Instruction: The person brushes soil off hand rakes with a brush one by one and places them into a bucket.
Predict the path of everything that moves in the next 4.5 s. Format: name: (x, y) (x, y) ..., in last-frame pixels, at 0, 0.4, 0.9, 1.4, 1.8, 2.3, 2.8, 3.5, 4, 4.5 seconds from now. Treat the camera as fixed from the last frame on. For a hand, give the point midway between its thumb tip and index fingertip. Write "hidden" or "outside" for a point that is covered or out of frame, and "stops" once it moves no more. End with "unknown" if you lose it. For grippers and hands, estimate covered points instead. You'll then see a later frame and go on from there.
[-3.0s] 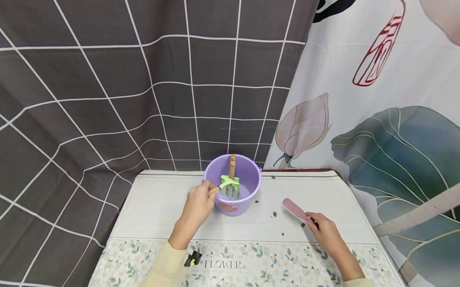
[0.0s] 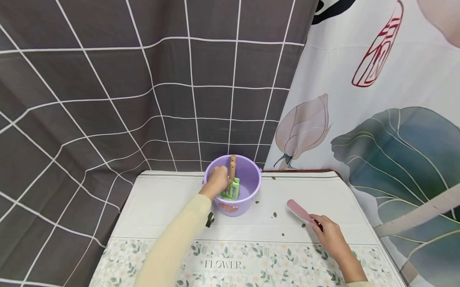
pink cleaning brush: (305, 216) (307, 218) (304, 218) (302, 220) (300, 219) (301, 220) (301, 218) (299, 223) (297, 231) (295, 235)
left hand: (232, 182) (232, 181) (232, 181) (232, 176) (230, 171) (224, 174) (209, 182) (198, 204) (206, 213) (207, 216)
right hand: (315, 221) (317, 224) (315, 225) (311, 227) (310, 227) (312, 227) (311, 226) (309, 233) (306, 241) (303, 245)

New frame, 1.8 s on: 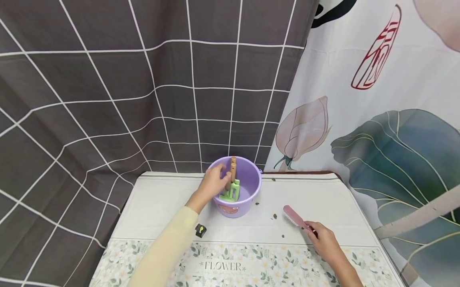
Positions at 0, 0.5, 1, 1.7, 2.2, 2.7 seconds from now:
pink cleaning brush: (300, 221) (301, 221) (301, 220) (299, 224) (297, 233) (295, 236)
left hand: (231, 172) (225, 175) (209, 183) (199, 205) (206, 214) (208, 217)
right hand: (310, 228) (312, 229) (312, 227) (309, 234) (306, 242) (303, 247)

